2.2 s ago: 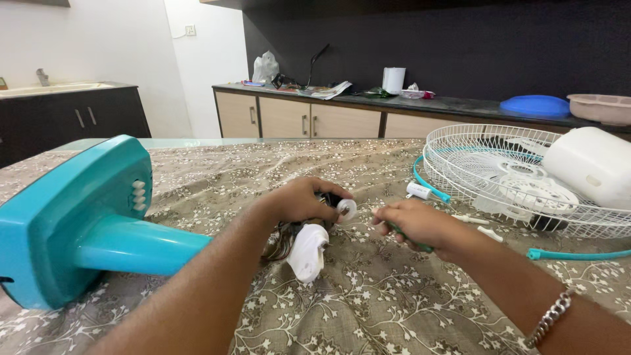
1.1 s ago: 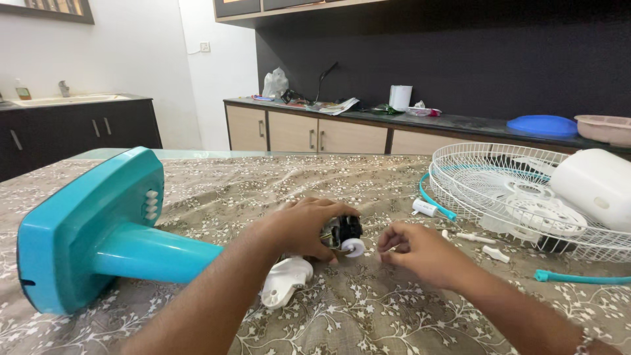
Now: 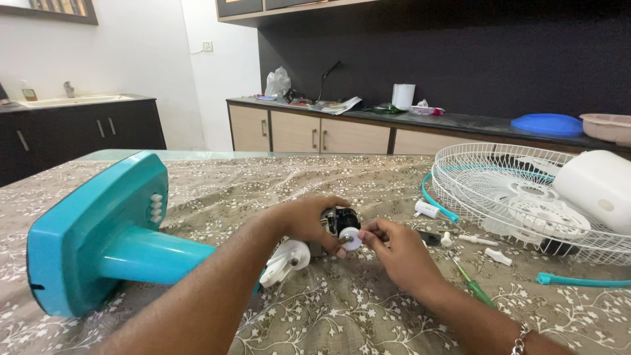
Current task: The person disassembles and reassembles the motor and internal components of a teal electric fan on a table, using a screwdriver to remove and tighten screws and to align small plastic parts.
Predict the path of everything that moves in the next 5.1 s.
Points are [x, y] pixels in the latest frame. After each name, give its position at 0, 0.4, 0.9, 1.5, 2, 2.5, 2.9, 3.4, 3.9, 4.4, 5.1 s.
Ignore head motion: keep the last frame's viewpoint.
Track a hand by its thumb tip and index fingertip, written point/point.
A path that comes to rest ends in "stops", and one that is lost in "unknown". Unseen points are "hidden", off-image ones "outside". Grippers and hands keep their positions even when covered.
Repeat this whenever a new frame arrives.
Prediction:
fan motor assembly: [335, 225] [332, 218] [324, 211] [329, 209] [338, 214] [341, 233] [317, 231] [310, 237] [319, 222] [327, 230] [333, 231]
teal fan base with stand: [114, 237] [114, 237] [114, 237] [114, 237] [114, 237] [114, 237] [114, 237] [114, 237] [114, 237] [126, 232] [139, 230]
left hand: [335, 257]/[347, 206] [324, 246]/[343, 204] [324, 237]/[334, 194] [320, 238]/[337, 189] [332, 249]/[331, 195] [323, 257]/[344, 217] [298, 256]/[287, 190] [284, 215]/[279, 197] [343, 249]/[294, 214] [335, 250]/[317, 194] [328, 234]/[318, 204]
right hand: [361, 235]/[363, 234] [342, 261]/[356, 216] [342, 232]/[344, 203] [342, 234]/[348, 204] [345, 234]/[344, 204] [356, 237]/[362, 213] [339, 255]/[348, 232] [310, 283]/[315, 262] [329, 210]/[331, 200] [343, 213]/[352, 208] [393, 217]/[392, 215]

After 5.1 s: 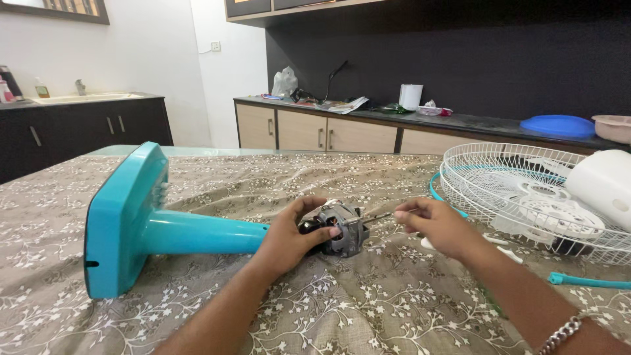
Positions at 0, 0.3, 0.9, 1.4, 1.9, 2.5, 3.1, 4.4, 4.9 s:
fan motor assembly: [337, 230] [338, 230] [339, 229] [336, 230] [336, 230] [337, 230] [336, 213] stops
white plastic shaft pin: [495, 240] [495, 240] [495, 240] [495, 240] [477, 238] [435, 240] [386, 229] [375, 231] [378, 227]
small white plastic gear: [426, 244] [426, 244] [426, 244] [426, 244] [426, 244] [426, 244] [363, 230] [358, 230] [355, 228]
left hand: [333, 233]/[323, 204] [320, 206]/[315, 201] [315, 206]/[305, 204] [314, 205]/[303, 204] [311, 203]/[302, 206] [315, 208]/[304, 206] [355, 222]/[370, 220] [359, 240]/[358, 223] [356, 241]/[356, 219]
right hand: [398, 217]/[397, 216] [459, 216]/[456, 207] [446, 243]/[450, 237] [494, 233]/[493, 229] [483, 242]/[485, 234] [425, 250]/[432, 238] [361, 237]/[359, 225] [387, 227]/[378, 238] [387, 234]/[381, 226]

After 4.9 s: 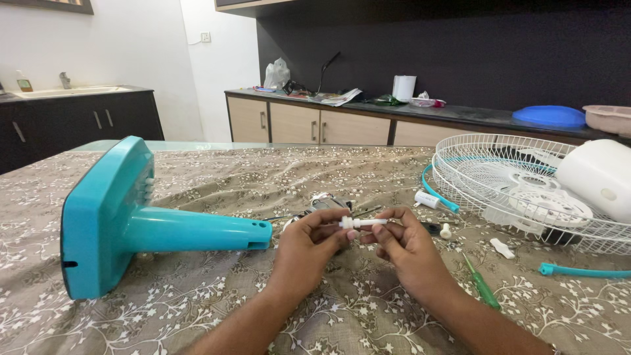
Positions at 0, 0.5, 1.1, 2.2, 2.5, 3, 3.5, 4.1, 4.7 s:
white plastic shaft pin: [367, 223] [361, 228] [371, 213] [361, 219] [360, 225] [370, 224] [388, 203] [335, 170] [323, 193]
small white plastic gear: [346, 223] [346, 225] [342, 222] [339, 209] [348, 216] [346, 221] [321, 200] [297, 181] [304, 191]
left hand: [347, 236]/[348, 214] [347, 237]/[350, 217] [351, 236]/[342, 213] [333, 214]/[340, 203] [344, 223]/[346, 205] [350, 228]/[349, 216] [319, 205]/[325, 195] [292, 186]/[296, 173] [305, 197]/[305, 182]
right hand: [379, 228]/[373, 220] [376, 228]/[364, 241] [395, 215]/[380, 228] [373, 233]/[366, 219] [377, 233]/[368, 244] [371, 228]/[362, 222] [397, 202]/[375, 194] [350, 182]/[343, 174] [339, 199]/[335, 189]

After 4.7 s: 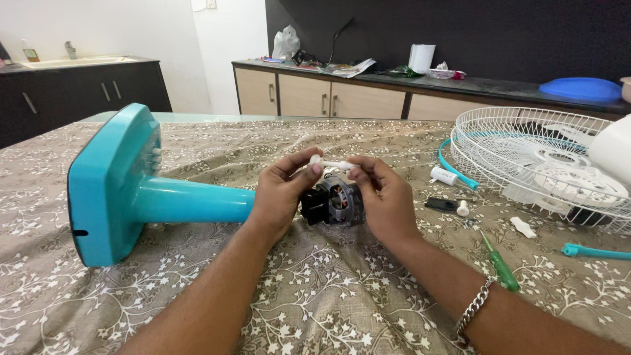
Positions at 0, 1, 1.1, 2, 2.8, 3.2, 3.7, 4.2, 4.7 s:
fan motor assembly: [335, 201] [335, 201] [335, 201] [341, 187] [336, 187] [350, 191] [350, 189] [354, 186] [345, 189]
white plastic shaft pin: [337, 165] [335, 171] [336, 162] [332, 208] [324, 212] [321, 207] [318, 205] [328, 202] [345, 206]
small white plastic gear: [317, 163] [339, 174] [343, 170] [328, 207] [319, 207] [316, 203] [315, 203] [326, 199] hidden
left hand: [317, 168]/[318, 153] [320, 162]/[314, 142] [303, 158]/[303, 147] [310, 214]/[308, 193] [314, 222]/[313, 192] [311, 213]/[317, 186] [339, 218]/[318, 187] [352, 210]/[325, 186] [311, 210]/[316, 184]
right hand: [354, 171]/[350, 160] [346, 187]/[348, 181] [348, 185]/[350, 179] [338, 224]/[342, 218] [325, 228]/[340, 203] [334, 233]/[358, 166] [343, 225]/[355, 169] [349, 214]/[363, 172] [358, 219]/[359, 206]

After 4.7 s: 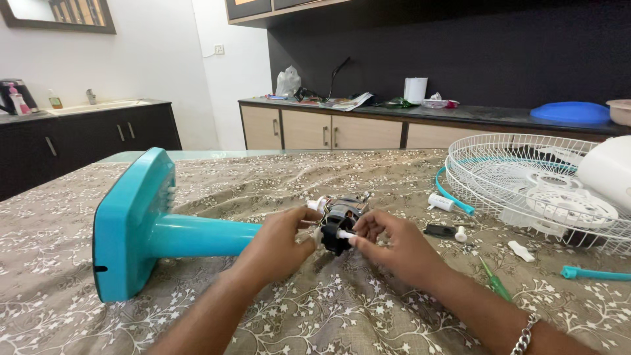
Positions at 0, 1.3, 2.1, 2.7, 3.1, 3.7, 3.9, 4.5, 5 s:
fan motor assembly: [340, 224] [341, 221] [345, 222] [343, 229] [342, 226] [345, 225] [344, 226] [346, 226] [355, 227]
left hand: [314, 239]/[318, 214] [324, 243]/[327, 227] [333, 257]/[331, 222] [331, 266]/[327, 227] [333, 262]/[330, 230] [338, 269]/[327, 232] [334, 268]/[325, 231] [339, 271]/[324, 231] [361, 245]/[344, 202]
right hand: [359, 247]/[359, 234] [347, 236]/[357, 242] [357, 222]/[366, 253] [355, 237]/[362, 238] [359, 238]/[364, 233] [356, 227]/[363, 250] [356, 238]/[359, 239] [358, 225]/[372, 260] [429, 199]/[435, 212]

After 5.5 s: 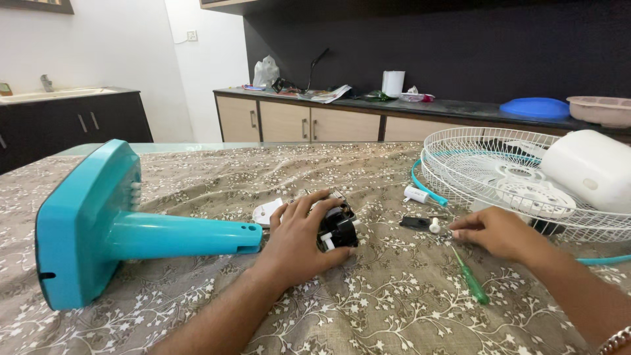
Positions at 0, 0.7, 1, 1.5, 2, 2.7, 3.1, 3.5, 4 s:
left hand: [348, 255]/[337, 200] [348, 258]/[333, 200] [345, 248]/[321, 188] [322, 219]/[307, 201] [319, 223]/[306, 201] [314, 218]/[303, 203] [312, 218]/[302, 203] [312, 218]/[300, 202] [310, 214]/[303, 202]
right hand: [453, 236]/[451, 229] [445, 240]/[444, 233] [450, 242]/[445, 237] [456, 238]/[461, 236] [460, 237]/[467, 230] [452, 235]/[457, 227] [449, 238]/[441, 232] [451, 234]/[449, 233] [420, 202]/[418, 201]

